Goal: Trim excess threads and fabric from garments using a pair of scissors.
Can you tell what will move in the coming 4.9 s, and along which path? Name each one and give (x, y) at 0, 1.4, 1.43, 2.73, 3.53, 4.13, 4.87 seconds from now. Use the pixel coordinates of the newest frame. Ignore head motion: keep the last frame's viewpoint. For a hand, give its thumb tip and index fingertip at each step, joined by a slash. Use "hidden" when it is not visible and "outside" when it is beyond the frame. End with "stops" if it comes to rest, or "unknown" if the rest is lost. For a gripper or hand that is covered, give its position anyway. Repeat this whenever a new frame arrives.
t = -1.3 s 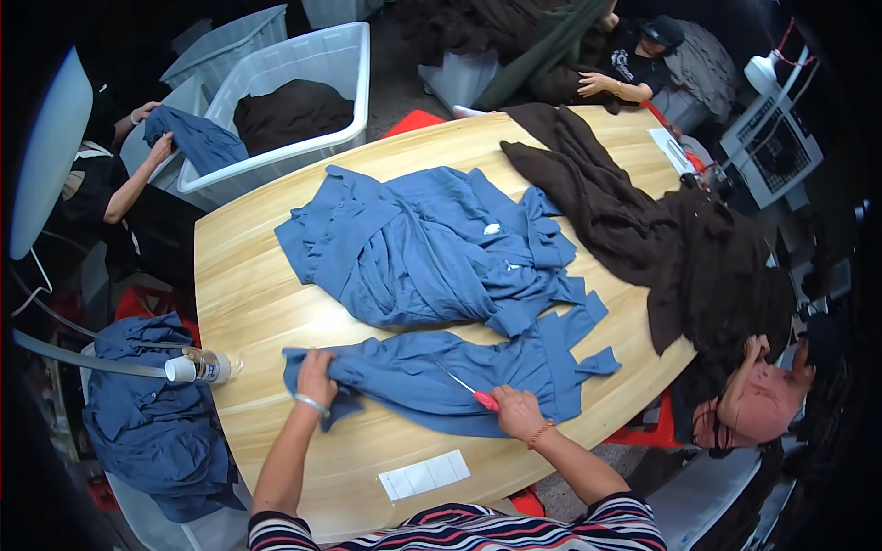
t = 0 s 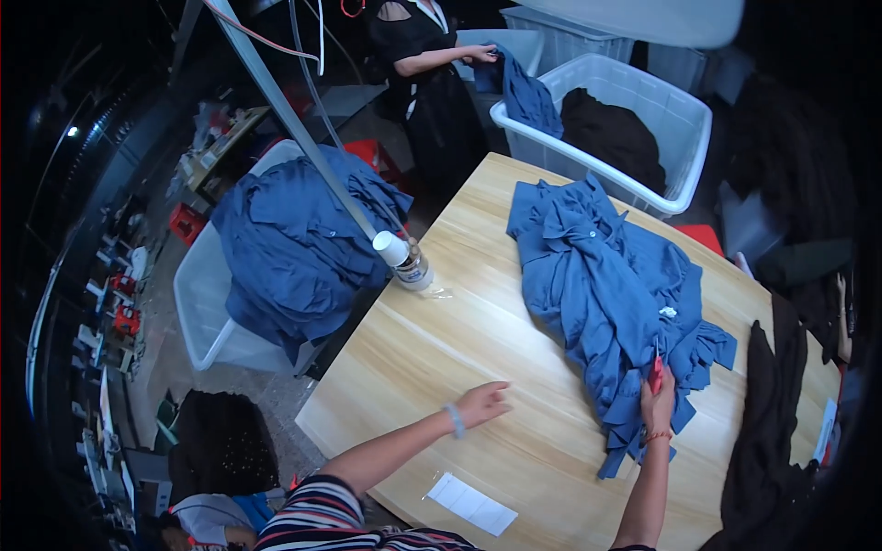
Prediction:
red air blow gun with metal nozzle: (657, 373) (336, 243) (333, 241) (320, 245) (326, 220) (386, 156) (383, 173)
blue garment: (613, 317) (625, 297) stops
bundle of blue garments: (306, 248) (274, 241) (273, 240) (246, 236) (275, 235) (301, 223) (304, 215)
left hand: (507, 409)/(506, 384) (279, 316)/(284, 314) (278, 317)/(284, 315) (238, 321)/(231, 310) (279, 200)/(299, 201) (300, 200)/(320, 210) (306, 207)/(334, 218)
right hand: (645, 382)/(660, 364) (326, 261)/(337, 255) (321, 262)/(332, 255) (308, 261)/(316, 254) (307, 237)/(327, 233) (376, 165)/(387, 167) (373, 190)/(386, 195)

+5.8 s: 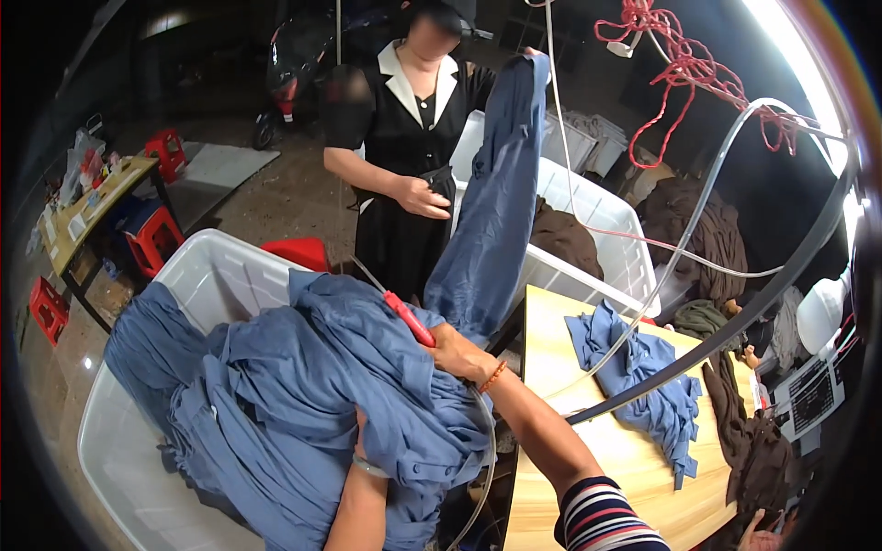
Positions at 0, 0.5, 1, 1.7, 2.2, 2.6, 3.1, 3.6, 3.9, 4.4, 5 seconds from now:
red air blow gun with metal nozzle: (405, 315) (422, 297) (453, 277) (665, 265) (759, 501) outside (712, 541) hidden (716, 487) (609, 504) (689, 516)
bundle of blue garments: (345, 386) (340, 394) (350, 402) (460, 455) outside outside outside (762, 492) (707, 482) (643, 481) (676, 492)
left hand: (386, 411)/(384, 381) (356, 411)/(392, 402) (395, 393)/(442, 376) (476, 472)/(488, 425) outside (656, 547)/(649, 524) outside/(679, 549) (675, 508)/(662, 499) (648, 468)/(636, 460) (579, 467)/(569, 447) (620, 528)/(636, 492)
right hand: (405, 340)/(423, 352) (428, 351)/(431, 356) (473, 332)/(472, 322) (572, 330)/(528, 330) (690, 540)/outside outside outside unknown

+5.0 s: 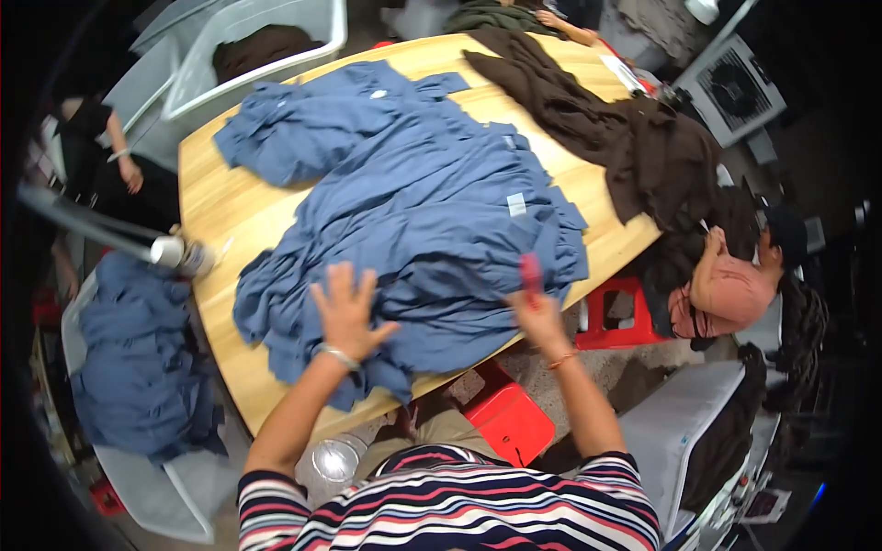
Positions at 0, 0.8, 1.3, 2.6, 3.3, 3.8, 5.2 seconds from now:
red air blow gun with metal nozzle: (531, 277) (500, 206) (506, 229) (540, 249) (507, 287) (507, 292) (495, 323)
bundle of blue garments: (420, 255) (415, 281) stops
blue garment: hidden (392, 216) (392, 232) (423, 249) (427, 238) stops
left hand: (392, 326)/(368, 271) (356, 371)/(355, 367) (414, 314)/(394, 287) (437, 339)/(414, 329) (425, 311)/(428, 309) (420, 313)/(424, 312) (401, 332)/(403, 337)
right hand: (510, 295)/(508, 302) (517, 215)/(512, 203) (524, 236)/(519, 229) (562, 256)/(551, 245) (531, 284)/(520, 272) (528, 288)/(528, 273) (519, 317)/(509, 303)

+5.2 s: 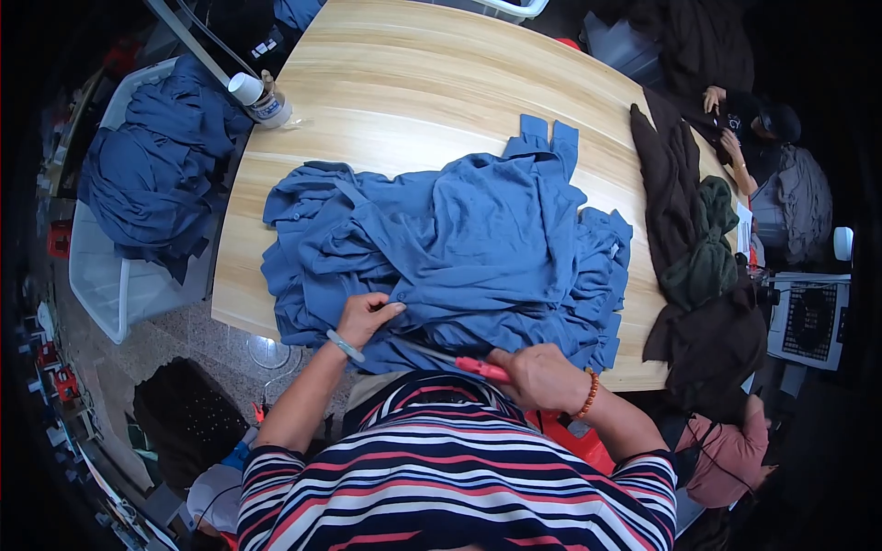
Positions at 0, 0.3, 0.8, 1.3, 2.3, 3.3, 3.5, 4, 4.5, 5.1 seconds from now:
red air blow gun with metal nozzle: (480, 368) (493, 353) (445, 361) (461, 346) (461, 355) (549, 283) (528, 301) (508, 268) (628, 261) (515, 348)
blue garment: (482, 241) (480, 239) (461, 232) (474, 216) (472, 214) (422, 65) stops
blue garment: hidden hidden hidden hidden hidden (463, 236) (445, 240) (441, 241) (476, 252) (480, 254)
left hand: (399, 305)/(397, 309) (380, 325)/(379, 315) (359, 284)/(366, 279) (390, 273)/(390, 273) (384, 282)/(378, 287) (384, 105)/(381, 80) (379, 263)/(382, 229) (338, 248)/(335, 229) (370, 296)/(376, 282) (374, 289)/(364, 261)
right hand: (502, 380)/(504, 362) (514, 367)/(510, 346) (474, 371)/(475, 358) (486, 361)/(489, 351) (488, 366)/(489, 353) (557, 302)/(560, 283) (540, 320)/(539, 299) (521, 280)/(521, 268) (626, 282)/(628, 266) (529, 361)/(525, 343)

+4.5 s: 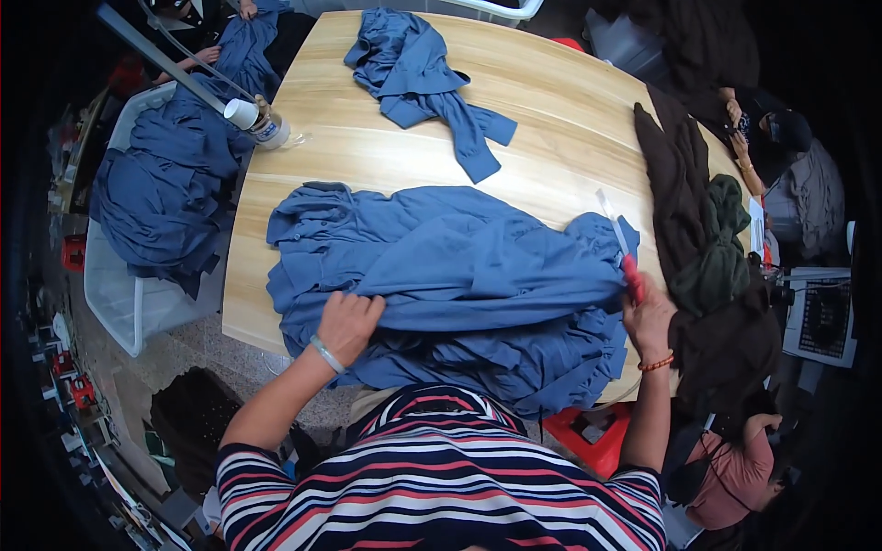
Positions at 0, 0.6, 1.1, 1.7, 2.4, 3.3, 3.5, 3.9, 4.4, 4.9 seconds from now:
red air blow gun with metal nozzle: (631, 274) (515, 364) (529, 342) (505, 356) (512, 325) (515, 288) (547, 228) (505, 310) (512, 279) (461, 311)
blue garment: (475, 269) (480, 270) (463, 276) (473, 269) (479, 261) (462, 168) (466, 123) (447, 127) stops
blue garment: hidden hidden hidden hidden hidden (372, 230) (372, 230) (421, 277) (430, 282) (444, 275)
left hand: (370, 315)/(375, 302) (375, 308)/(366, 280) (395, 394)/(400, 382) (435, 297)/(428, 300) (393, 249)/(396, 252) (331, 2)/(336, 2) outside (353, 311)/(362, 286) (335, 263)/(336, 253) (386, 279)/(384, 284)
right hand: (629, 295)/(631, 279) (529, 377)/(525, 359) (541, 355)/(535, 337) (522, 371)/(525, 358) (522, 337)/(522, 320) (531, 300)/(528, 285) (552, 243)/(554, 227) (517, 319)/(510, 297) (517, 289)/(520, 277) (468, 325)/(477, 312)

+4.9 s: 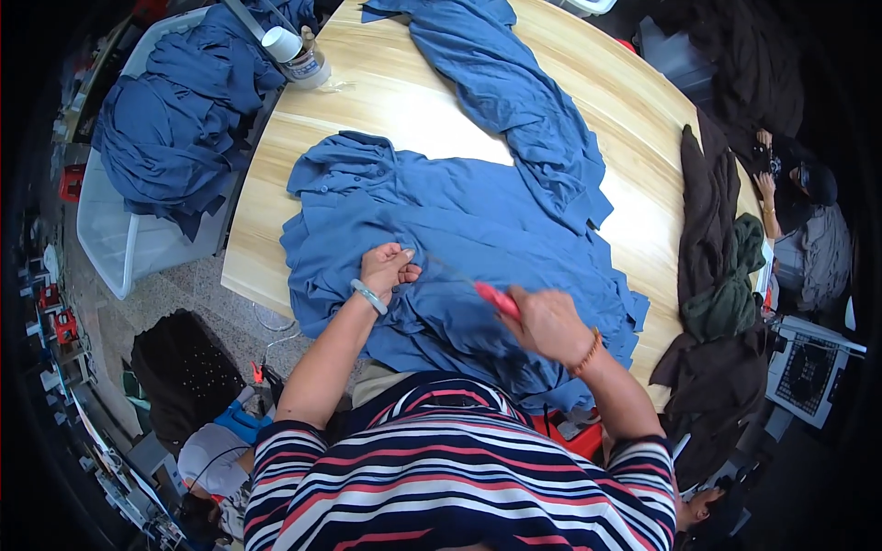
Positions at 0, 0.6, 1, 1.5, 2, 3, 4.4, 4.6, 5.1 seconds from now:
red air blow gun with metal nozzle: (496, 299) (513, 339) (472, 365) (477, 342) (458, 353) (463, 239) (438, 215) (478, 223) (571, 167)
blue garment: (475, 255) (476, 266) (473, 265) (471, 265) (484, 268) (490, 56) stops
blue garment: hidden hidden hidden hidden hidden (446, 210) (440, 203) (451, 186) (537, 54)
left hand: (412, 249)/(409, 254) (388, 313)/(376, 296) (382, 285)/(384, 283) (372, 258)/(375, 256) (390, 255)/(398, 252) (374, 192)/(369, 182) (364, 181)/(355, 184) (370, 144)/(365, 145) outside
right hand: (501, 315)/(512, 302) (525, 352)/(524, 333) (496, 371)/(500, 356) (492, 355)/(501, 343) (479, 365)/(472, 343) (488, 248)/(482, 236) (451, 227)/(457, 217) (480, 239)/(482, 223) (577, 182)/(577, 151)

